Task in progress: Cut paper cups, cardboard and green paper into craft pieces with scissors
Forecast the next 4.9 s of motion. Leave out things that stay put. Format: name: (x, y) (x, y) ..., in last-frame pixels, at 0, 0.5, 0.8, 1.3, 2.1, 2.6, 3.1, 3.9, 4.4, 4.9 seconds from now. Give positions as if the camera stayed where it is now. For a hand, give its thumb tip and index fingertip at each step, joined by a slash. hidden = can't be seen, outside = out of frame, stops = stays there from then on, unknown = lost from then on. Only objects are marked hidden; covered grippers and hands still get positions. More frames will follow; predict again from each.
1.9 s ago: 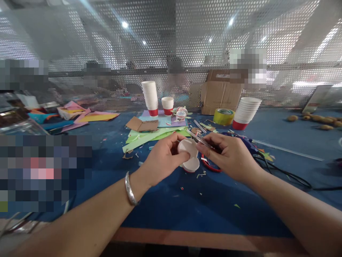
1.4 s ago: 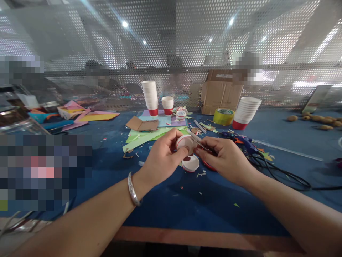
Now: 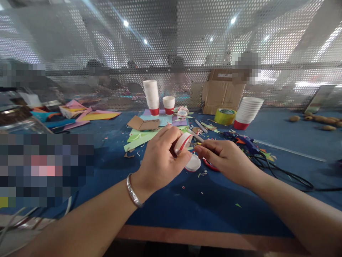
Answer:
white paper cup bottom with red trim: (183, 143) (183, 143) (183, 144) (181, 143) (183, 143) (184, 144) (184, 144) (182, 146) (182, 150) (188, 157)
small dark thread snips: (199, 148) (199, 148) (200, 148) (200, 149) (202, 148) (202, 148) (202, 148) (203, 148) (208, 145) (207, 148)
left hand: (183, 147)/(184, 147) (185, 149)/(186, 144) (183, 150)/(186, 146) (184, 147)/(181, 148) (180, 148)/(187, 142) (179, 150)/(186, 143) (178, 151)/(185, 144) (181, 151)/(185, 139) (192, 145)/(184, 140) (199, 157)/(194, 150)
right hand: (194, 148)/(201, 160) (195, 149)/(203, 162) (194, 149)/(202, 161) (194, 150)/(202, 163) (195, 149)/(202, 160) (195, 149)/(206, 163) (194, 149)/(207, 163) (196, 149)/(205, 162) (196, 145)/(210, 155) (197, 149)/(199, 155)

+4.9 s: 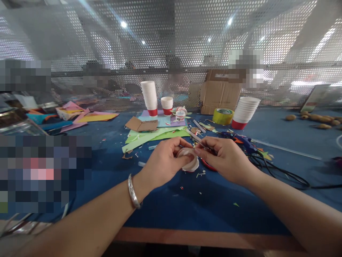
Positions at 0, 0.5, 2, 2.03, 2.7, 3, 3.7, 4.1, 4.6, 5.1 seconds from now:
white paper cup bottom with red trim: (186, 157) (188, 158) (187, 148) (187, 148) (186, 149) (185, 151) (185, 150) (185, 151) (186, 150) (185, 153)
small dark thread snips: (205, 148) (208, 138) (205, 147) stops
left hand: (196, 157)/(192, 150) (199, 158)/(193, 148) (194, 148)/(185, 145) (194, 148)/(185, 145) (192, 143)/(186, 143) (191, 142)/(186, 145) (191, 142)/(186, 144) (191, 142)/(185, 144) (192, 142)/(186, 145) (193, 143)/(186, 148)
right hand: (195, 149)/(197, 156) (196, 149)/(201, 155) (198, 151)/(206, 158) (198, 151)/(206, 158) (196, 146)/(205, 158) stops

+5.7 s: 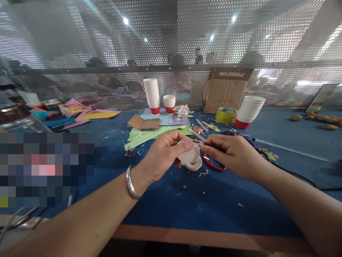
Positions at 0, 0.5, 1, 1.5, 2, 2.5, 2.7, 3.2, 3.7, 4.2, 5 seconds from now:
white paper cup bottom with red trim: (189, 153) (188, 155) (188, 154) (188, 151) (192, 157) (198, 151) (192, 145) (191, 141) (186, 138) stops
small dark thread snips: (207, 145) (208, 147) (208, 146) (206, 141) (208, 144) (210, 144) (212, 142) (209, 137) (205, 144) stops
left hand: (196, 142)/(190, 147) (197, 145)/(190, 149) (196, 144)/(191, 149) (197, 142)/(195, 146) (199, 146)/(199, 145) (196, 133)/(197, 144) (190, 127)/(192, 140) (205, 151)/(194, 129) (194, 146)/(192, 124) (195, 147)/(193, 125) (196, 149)/(196, 127)
right hand: (201, 148)/(207, 156) (200, 150)/(207, 158) (201, 149)/(210, 159) (199, 144)/(209, 153) (200, 148)/(206, 155) (197, 148)/(203, 154) (200, 146)/(198, 148) (200, 146)/(200, 147) (198, 145)/(201, 154) (197, 147)/(204, 159) (198, 148)/(206, 162)

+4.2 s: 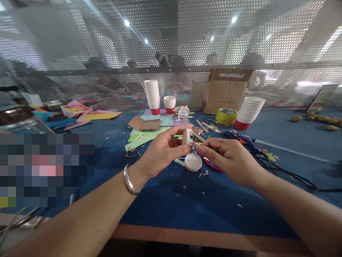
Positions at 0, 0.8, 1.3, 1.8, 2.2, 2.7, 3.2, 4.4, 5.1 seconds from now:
white paper cup bottom with red trim: (186, 140) (188, 140) (188, 141) (194, 157) (194, 152) (190, 144) (193, 145) (190, 146) (178, 167)
small dark thread snips: (204, 146) (204, 147) (205, 141) (210, 150) (211, 144) (209, 136) (213, 144) (207, 133) (205, 140)
left hand: (195, 148)/(193, 126) (196, 150)/(196, 128) (194, 145)/(199, 136) (201, 151)/(204, 159) (202, 154)/(204, 151) (196, 143)/(196, 147) (198, 147)/(200, 149) (192, 142)/(192, 140) (186, 163)/(183, 160)
right hand: (197, 148)/(204, 160) (198, 149)/(206, 163) (201, 141)/(209, 152) (202, 152)/(200, 147) (204, 147)/(203, 149) (203, 139)/(204, 145) (200, 146)/(210, 153) (203, 136)/(207, 147) (199, 144)/(207, 149)

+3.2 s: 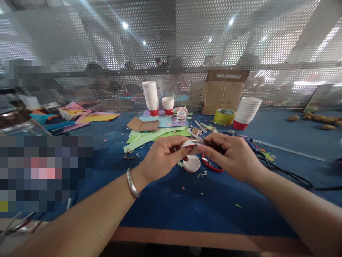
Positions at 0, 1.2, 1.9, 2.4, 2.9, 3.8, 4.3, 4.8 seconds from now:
white paper cup bottom with red trim: (191, 146) (188, 147) (176, 168) (171, 171) stops
white paper cup bottom with red trim: (191, 164) (191, 164) (191, 164) (192, 163) (197, 155) (186, 140) (190, 141) (166, 153)
small dark thread snips: (211, 145) (204, 133) (203, 140) (205, 142) (205, 143) (206, 146) (210, 145) (206, 157)
left hand: (195, 148)/(198, 150) (190, 143)/(190, 141) (184, 163)/(182, 161) (197, 168)/(193, 156) (199, 161)/(198, 151) (181, 137)/(189, 138) (186, 138)/(194, 146) (169, 145)/(155, 157)
right hand: (197, 147)/(207, 154) (201, 137)/(205, 148) (198, 145)/(205, 150) (198, 146)/(206, 150) (199, 146)/(205, 150) (198, 149)/(208, 154) (200, 145)/(209, 151) (200, 157)/(204, 158)

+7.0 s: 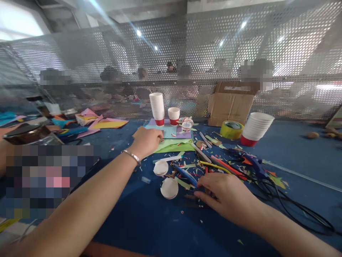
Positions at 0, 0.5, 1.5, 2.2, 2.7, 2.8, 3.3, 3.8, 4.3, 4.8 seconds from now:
small dark thread snips: (198, 199) (204, 202) stops
light green paper strip with cardboard scrap: (216, 141) (216, 141) (215, 140) (217, 136) (193, 149) (191, 148) (192, 147) (182, 149) (181, 147) (195, 168)
left hand: (159, 138)/(162, 141) (148, 137)/(139, 127) (147, 130)/(144, 122) (151, 131)/(151, 124) (200, 150)/(196, 155) (196, 148)/(192, 154) (196, 147)/(197, 151) (187, 147)/(187, 150) (186, 150)/(186, 153) (201, 174)/(187, 179)
right hand: (199, 190)/(199, 192) (201, 184)/(204, 189) (216, 143)/(217, 140) (215, 134)/(218, 134) (196, 147)/(198, 147) (199, 151)/(201, 150) (213, 172)/(217, 176) (211, 190)/(213, 193) (215, 210)/(210, 203) (208, 177)/(209, 178)

